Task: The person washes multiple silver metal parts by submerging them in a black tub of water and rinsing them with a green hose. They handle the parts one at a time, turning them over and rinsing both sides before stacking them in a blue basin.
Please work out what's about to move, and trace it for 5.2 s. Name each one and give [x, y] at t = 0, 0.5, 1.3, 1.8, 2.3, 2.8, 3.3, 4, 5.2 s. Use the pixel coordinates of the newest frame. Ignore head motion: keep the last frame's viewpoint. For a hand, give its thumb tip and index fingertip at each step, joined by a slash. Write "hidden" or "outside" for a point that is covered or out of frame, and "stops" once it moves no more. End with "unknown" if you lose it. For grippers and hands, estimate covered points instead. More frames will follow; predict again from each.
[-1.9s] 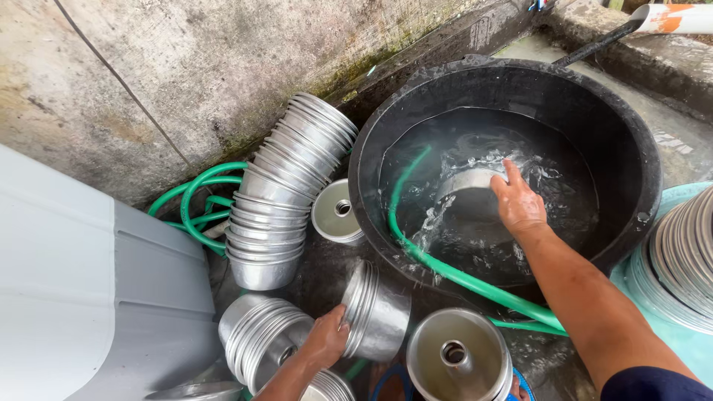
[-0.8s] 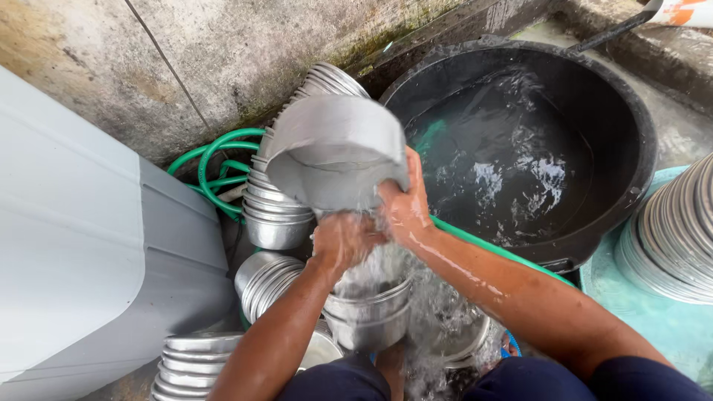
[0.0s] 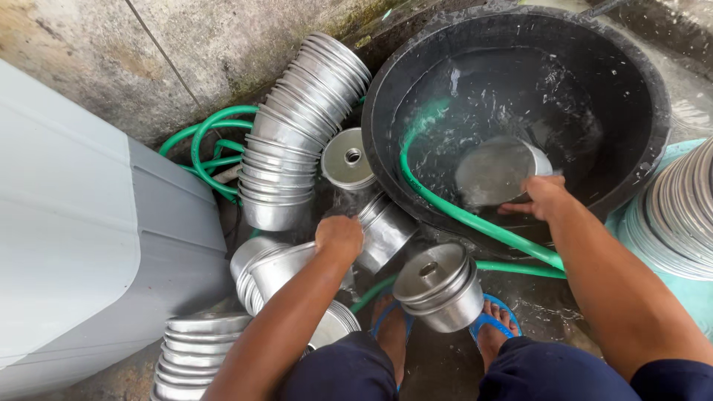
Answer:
shallow round aluminium pan: [501, 173] [427, 138] [538, 123] stops
large aluminium tube pan: [384, 236] [384, 236] [393, 280] [388, 264] [392, 274] [412, 143] [560, 68] stops
aluminium tube pan: hidden hidden hidden hidden hidden [471, 148] [458, 155] [422, 146] [465, 100]
aluminium tube pan: hidden hidden hidden hidden hidden [495, 155] [491, 164] [506, 161] [458, 145]
aluminium tube pan: hidden hidden hidden hidden hidden [509, 158] [506, 167] [553, 169] [479, 151]
left hand: [355, 234]/[349, 229] [354, 232]/[356, 222] [365, 259]/[368, 251] [362, 254]/[347, 206] [366, 260]/[350, 224] [419, 128]/[411, 98] [469, 160]/[429, 115] [416, 137]/[389, 108] [467, 178]/[442, 111]
right hand: [520, 186]/[536, 181] [444, 184]/[449, 151] [399, 255]/[390, 236] [417, 233]/[409, 233] [411, 223]/[404, 218] [519, 144]/[510, 132] [517, 164]/[511, 153] [577, 159]/[567, 147] [463, 192]/[472, 184]

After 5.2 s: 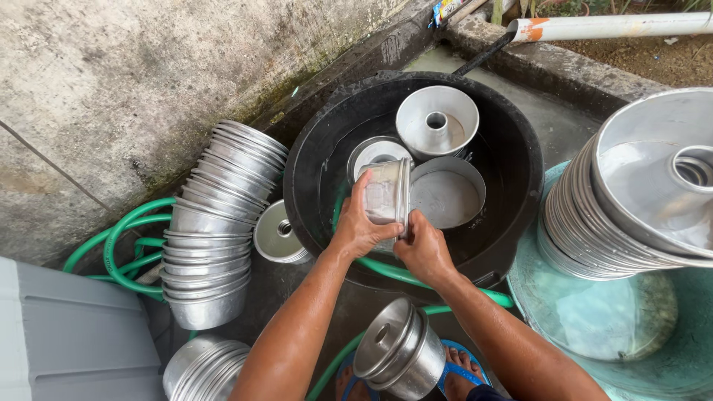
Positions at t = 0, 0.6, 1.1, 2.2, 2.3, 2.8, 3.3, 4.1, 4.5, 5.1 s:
aluminium tube pan: [384, 197] [404, 193] [327, 190] [364, 208] [374, 208] [389, 230] [397, 229] [408, 237] [412, 236] [397, 215]
aluminium tube pan: [404, 199] [426, 200] [422, 208] [430, 212] [444, 207] [444, 219] [461, 182] [461, 182] [461, 182] [473, 180]
left hand: [399, 227]/[363, 169] [398, 239]/[380, 173] [327, 215]/[293, 175] [385, 246]/[346, 190] [394, 243]/[355, 193] [414, 253]/[377, 209] [399, 231]/[353, 217] [392, 227]/[376, 200] [396, 225]/[380, 200] [403, 254]/[388, 197]
right hand: [400, 241]/[407, 231] [415, 234]/[406, 215] [460, 236]/[441, 213] [437, 244]/[441, 235] [422, 231]/[425, 226] [445, 247]/[448, 238] [428, 225]/[425, 219] [411, 194]/[415, 192] [417, 192]/[415, 189] [444, 209]/[444, 195]

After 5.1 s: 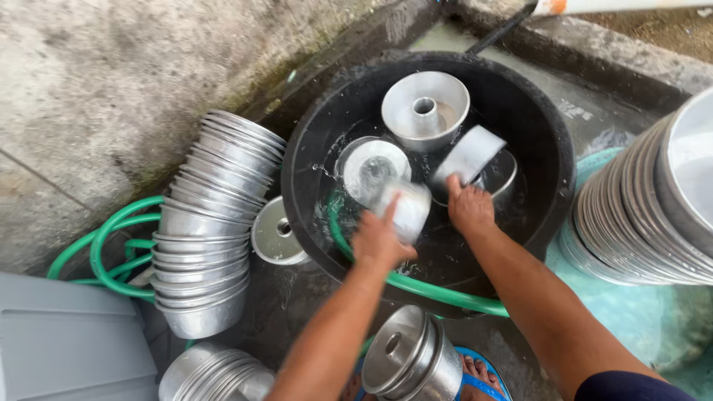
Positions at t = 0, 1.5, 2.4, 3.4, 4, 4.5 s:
aluminium tube pan: [403, 209] [369, 122] hidden hidden hidden hidden
aluminium tube pan: [492, 175] [451, 191] outside hidden hidden hidden
tall stack of large tube pans: [646, 198] [646, 198] [692, 179] outside outside [697, 299]
left hand: [410, 250]/[394, 190] [381, 173]/[354, 104] [606, 137]/[570, 133] [557, 179]/[569, 198] [628, 206]/[598, 204] [528, 228]/[510, 218]
right hand: [453, 200]/[452, 185] [509, 141]/[500, 138] [613, 227]/[639, 202] outside outside outside

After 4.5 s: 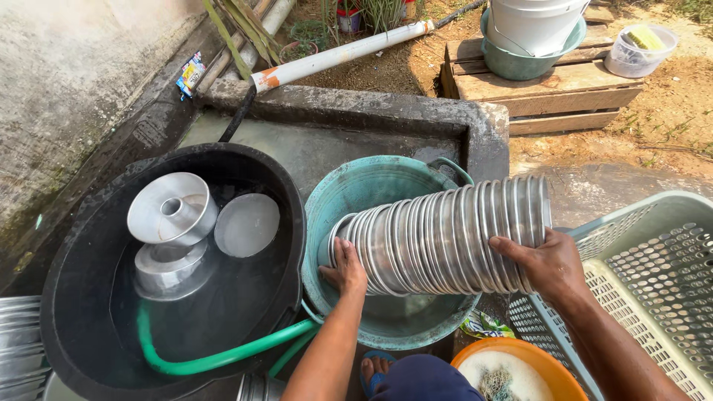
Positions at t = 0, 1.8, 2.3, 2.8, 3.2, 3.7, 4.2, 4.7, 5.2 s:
large aluminium tube pan: [172, 209] [172, 209] [172, 209] [172, 209] [172, 209] [172, 209] [172, 209] [228, 219] [227, 290]
tall stack of large tube pans: [440, 239] [421, 149] [426, 169] [698, 300] [588, 311] [613, 302] [572, 296] hidden hidden
small aluminium tube pan: [74, 399] [74, 399] [74, 399] [74, 399] [74, 399] [74, 399] [74, 399] [74, 399] [117, 375]
left hand: [345, 242]/[333, 240] [388, 11]/[311, 30] [536, 19]/outside outside [600, 355]/[611, 306] [592, 337]/[610, 315] [299, 212]/[292, 206] [139, 341]/[121, 336] [179, 388]/[177, 387]
right hand: [496, 243]/[508, 242] [552, 254]/[512, 243] [508, 265]/[457, 244] [696, 350]/[632, 284] [624, 338]/[585, 321] [670, 256]/[637, 262] [489, 159]/[503, 142] [269, 228]/[272, 217] [293, 286]/[288, 257]

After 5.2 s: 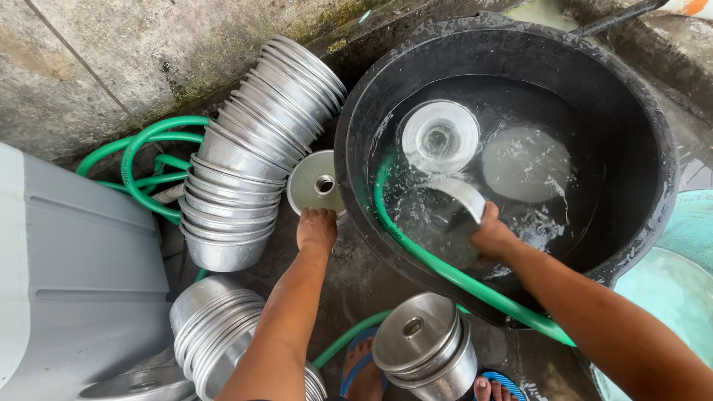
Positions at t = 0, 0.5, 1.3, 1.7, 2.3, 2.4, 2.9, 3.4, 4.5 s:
large aluminium tube pan: [451, 200] [431, 158] [458, 166] [459, 205] [475, 62] [469, 79] [527, 97] [544, 103] hidden
small aluminium tube pan: [319, 185] [349, 259] [311, 255] [270, 193] [436, 215] [436, 216] [423, 202] [462, 196] [445, 99]
small aluminium tube pan: hidden hidden [335, 257] [301, 196] [382, 198] [395, 198] [455, 200] [456, 212] [489, 67]
small aluminium tube pan: hidden hidden [359, 281] [343, 289] stops
left hand: [331, 223]/[329, 221] [373, 294]/[376, 281] [313, 213]/[303, 227] [280, 158]/[264, 180] [423, 179]/[421, 171] [424, 179]/[422, 172] [431, 180]/[413, 168] [456, 166]/[431, 170] [463, 92]/[444, 90]
right hand: [478, 236]/[491, 206] [440, 213]/[426, 200] [495, 192]/[509, 135] [492, 222]/[485, 205] [460, 124]/[448, 113] [461, 151]/[457, 139] [508, 169]/[579, 117] [466, 157]/[503, 122] [469, 137]/[518, 14]

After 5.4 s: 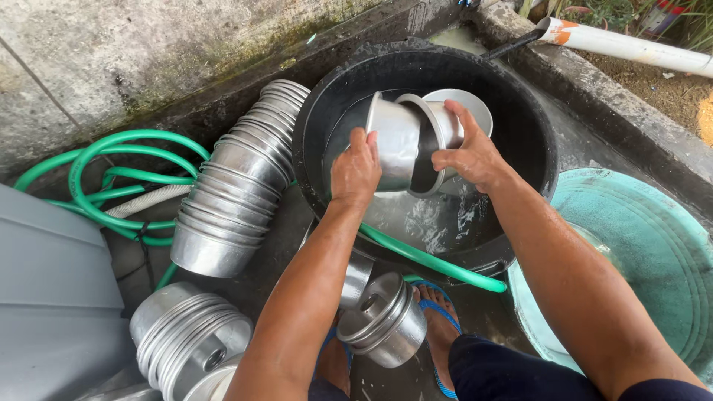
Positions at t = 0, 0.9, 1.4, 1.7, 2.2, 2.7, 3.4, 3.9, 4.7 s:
small aluminium tube pan: [392, 143] [299, 213] [295, 254] [287, 192] [421, 127] [421, 127] [421, 127] [421, 127] hidden
small aluminium tube pan: [435, 139] [387, 166] [262, 123] [395, 157] [405, 187] [284, 182] [388, 202] [348, 155] [468, 109]
small aluminium tube pan: [311, 266] [311, 266] [311, 266] [311, 266] [317, 261] [296, 281] [406, 167] [406, 167] hidden
small aluminium tube pan: [355, 281] [355, 281] [355, 281] [355, 281] [355, 281] [355, 281] [341, 277] [320, 285] [378, 145]
left hand: [381, 137]/[369, 142] [318, 179]/[295, 179] [302, 210]/[305, 204] [273, 146]/[265, 160] [321, 247]/[300, 243] [312, 231]/[297, 244] [335, 246]/[310, 243] [345, 259]/[342, 255] [344, 151]/[339, 150]
right hand: [436, 165]/[444, 109] [405, 192]/[397, 187] [315, 161]/[334, 99] [434, 185]/[423, 136] [433, 212]/[425, 201] [333, 213]/[345, 151] [419, 223]/[412, 186] [365, 195]/[359, 180] [476, 155]/[483, 126]

